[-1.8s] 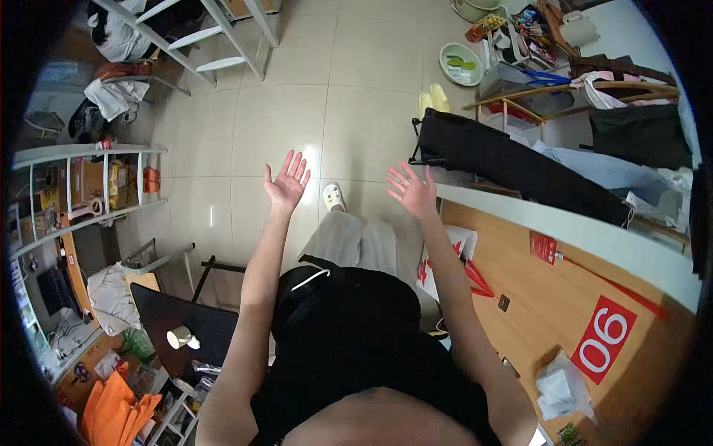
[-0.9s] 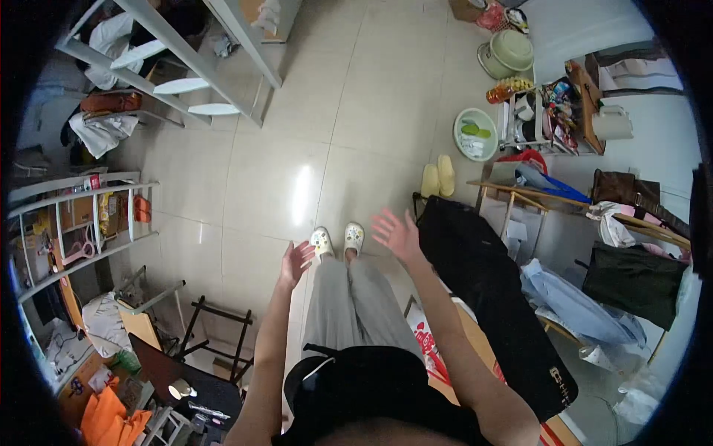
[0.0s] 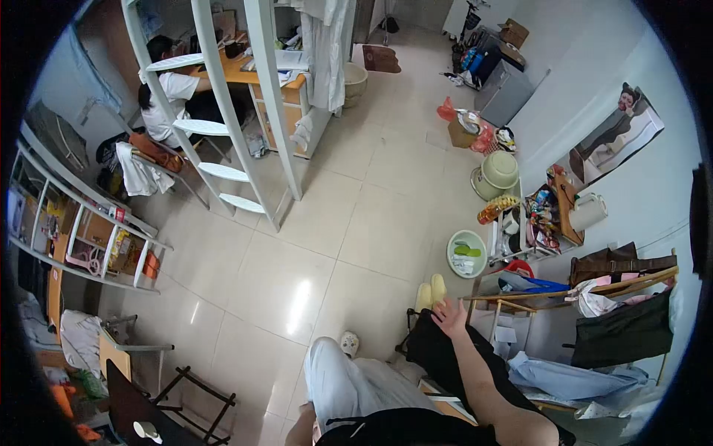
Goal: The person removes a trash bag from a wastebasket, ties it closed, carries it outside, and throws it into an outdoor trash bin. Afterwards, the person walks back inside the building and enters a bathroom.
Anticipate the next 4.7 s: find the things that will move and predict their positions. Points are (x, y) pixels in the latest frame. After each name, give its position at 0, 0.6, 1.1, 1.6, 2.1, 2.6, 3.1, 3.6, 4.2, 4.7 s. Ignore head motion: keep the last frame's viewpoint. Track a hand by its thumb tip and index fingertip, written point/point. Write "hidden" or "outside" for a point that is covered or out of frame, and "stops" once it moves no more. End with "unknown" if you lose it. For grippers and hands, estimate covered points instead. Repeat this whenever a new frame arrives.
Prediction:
left hand: (317, 404)/(316, 407) (301, 394)/(301, 397) (288, 394)/(290, 397) (279, 335)/(278, 338) (261, 304)/(260, 307) (270, 305)/(270, 311) (274, 305)/(273, 310) (271, 293)/(269, 297) (390, 191)/(390, 195) (428, 127)/(423, 130)
right hand: (462, 299)/(444, 298) (406, 297)/(389, 302) (430, 318)/(414, 323) (424, 343)/(418, 345) (393, 338)/(389, 342) (390, 336)/(389, 336) (387, 322)/(388, 324) (362, 368)/(362, 372) (476, 226)/(475, 224) (496, 196)/(489, 203)

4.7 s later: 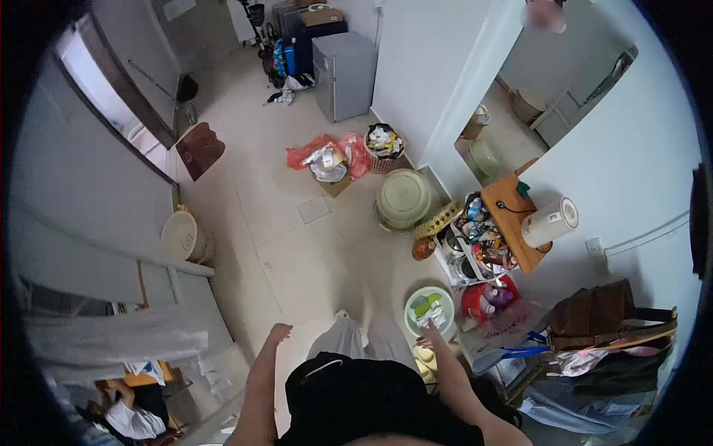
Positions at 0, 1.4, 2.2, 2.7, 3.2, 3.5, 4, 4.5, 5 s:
left hand: (293, 326)/(292, 328) (333, 122)/(331, 124) (373, 130)/(372, 127) (376, 128)/(375, 126) (375, 126)/(375, 126) (374, 124)/(376, 125) (377, 123)/(374, 124) (377, 129)/(373, 133) (376, 128)/(375, 130)
right hand: (424, 321)/(421, 325) (382, 151)/(380, 155) (386, 160)/(385, 164) (390, 163)/(389, 164) (395, 156)/(395, 157) (400, 155)/(399, 157) (399, 143)/(402, 146) (400, 156)/(401, 160) (396, 144)/(396, 147)

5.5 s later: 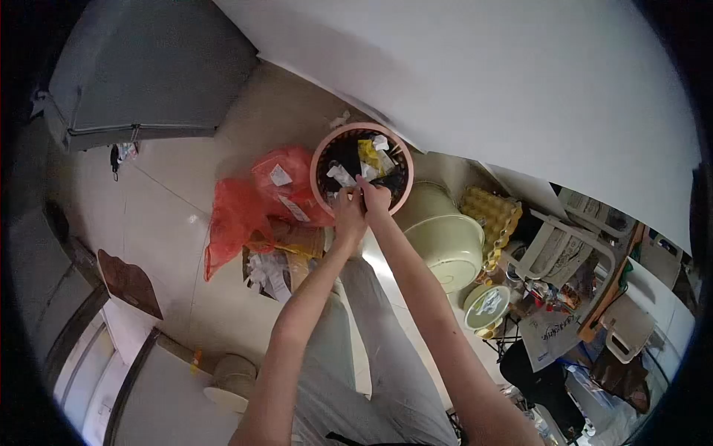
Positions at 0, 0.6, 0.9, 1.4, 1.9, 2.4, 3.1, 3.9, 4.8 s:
pink perforated wastebasket: (361, 171) (365, 175) (368, 175) (366, 175) (364, 176) (361, 175) (361, 175) (366, 188) (367, 178)
black trash bag with rubbish: (360, 168) (360, 174) (365, 173) (361, 175) (364, 175) (356, 177) (358, 175) (364, 186) (363, 181)
left hand: (362, 205)/(360, 188) (324, 204)/(322, 199) (327, 203)/(322, 201) (327, 207)/(322, 200) (323, 207)/(318, 201) (320, 203)/(318, 201) (322, 210)/(320, 203) (317, 204)/(320, 203) (325, 211)/(319, 204)
right hand: (358, 178)/(359, 189) (361, 183)/(364, 188) (367, 186)/(368, 190) (352, 195)/(354, 199) (370, 191)/(373, 195) (351, 201)/(353, 204) (361, 192)/(365, 198) (365, 213)/(368, 226) (346, 221)/(349, 234)

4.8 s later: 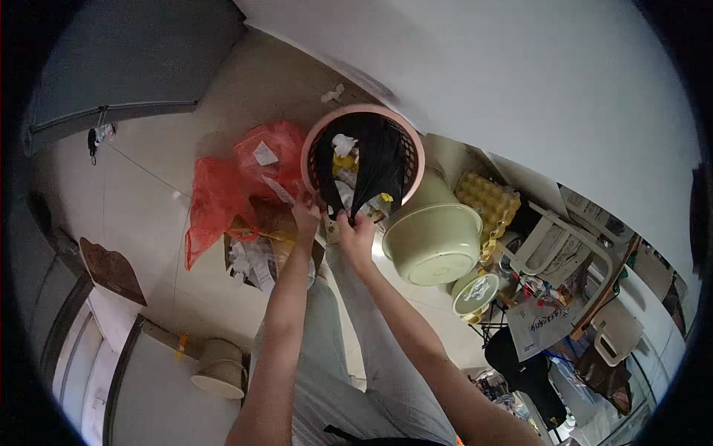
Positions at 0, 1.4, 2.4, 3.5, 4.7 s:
pink perforated wastebasket: (363, 162) (354, 154) (363, 156) (356, 330) (371, 342)
black trash bag with rubbish: (361, 166) (356, 152) (367, 152) (373, 393) (372, 345)
left hand: (315, 196)/(308, 188) (323, 200)/(319, 194) (307, 155)/(301, 154) (307, 345)/(299, 331) (340, 359)/(337, 352)
right hand: (340, 212)/(343, 227) (351, 172)/(361, 185) (368, 182)/(380, 190) (374, 410)/(392, 404) (365, 358)/(371, 355)

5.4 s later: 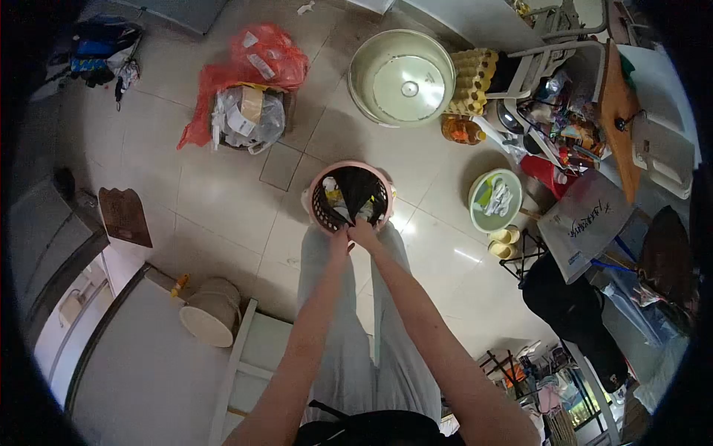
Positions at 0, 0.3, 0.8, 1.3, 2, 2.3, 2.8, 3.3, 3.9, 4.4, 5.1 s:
black trash bag with rubbish: (351, 195) (348, 195) (346, 198) (344, 204) (347, 202) (341, 203) (343, 204) (339, 203) (343, 203) (340, 203) (339, 199)
left hand: (344, 223)/(349, 228) (343, 224)/(347, 227) (350, 228)/(355, 234) (333, 241)/(338, 249) (350, 237)/(354, 242) (330, 237)/(333, 242) (337, 237)/(339, 245) (323, 230)/(325, 234) (329, 232)/(331, 238) (321, 231)/(322, 238) (323, 230)/(324, 232)
right hand: (349, 229)/(353, 222) (343, 228)/(348, 223) (347, 232)/(352, 232) (332, 245)/(336, 244) (349, 247)/(353, 242) (326, 248)/(328, 244) (336, 247)/(338, 245) (322, 236)/(324, 238) (345, 243)/(349, 234) (372, 188)/(367, 188) (374, 182)/(370, 181)

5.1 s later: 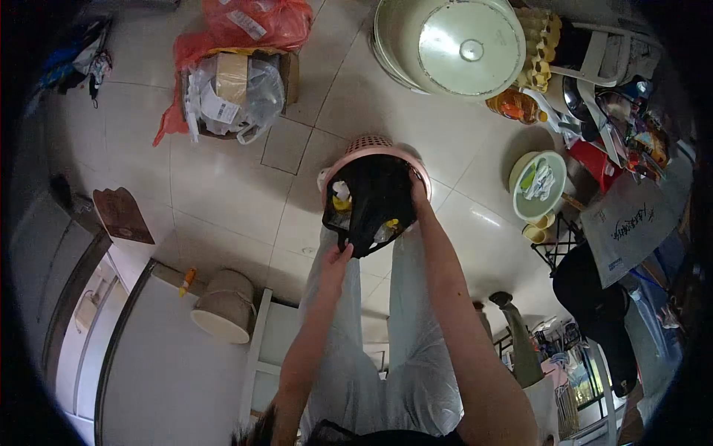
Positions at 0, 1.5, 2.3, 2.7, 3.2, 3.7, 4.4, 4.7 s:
left hand: (349, 246)/(350, 247) (354, 247)/(354, 248) (346, 246)/(347, 246) (351, 247)/(350, 246) (355, 244)/(355, 244) (357, 243)/(355, 245) (348, 246)/(349, 246) (359, 238)/(361, 237)
right hand: (410, 168)/(402, 166) (410, 166)/(407, 163) (427, 179)/(422, 181) (427, 168)/(421, 165) (420, 168)/(416, 165) (410, 172)/(410, 169) (410, 171)/(409, 171) (411, 166)/(408, 166)

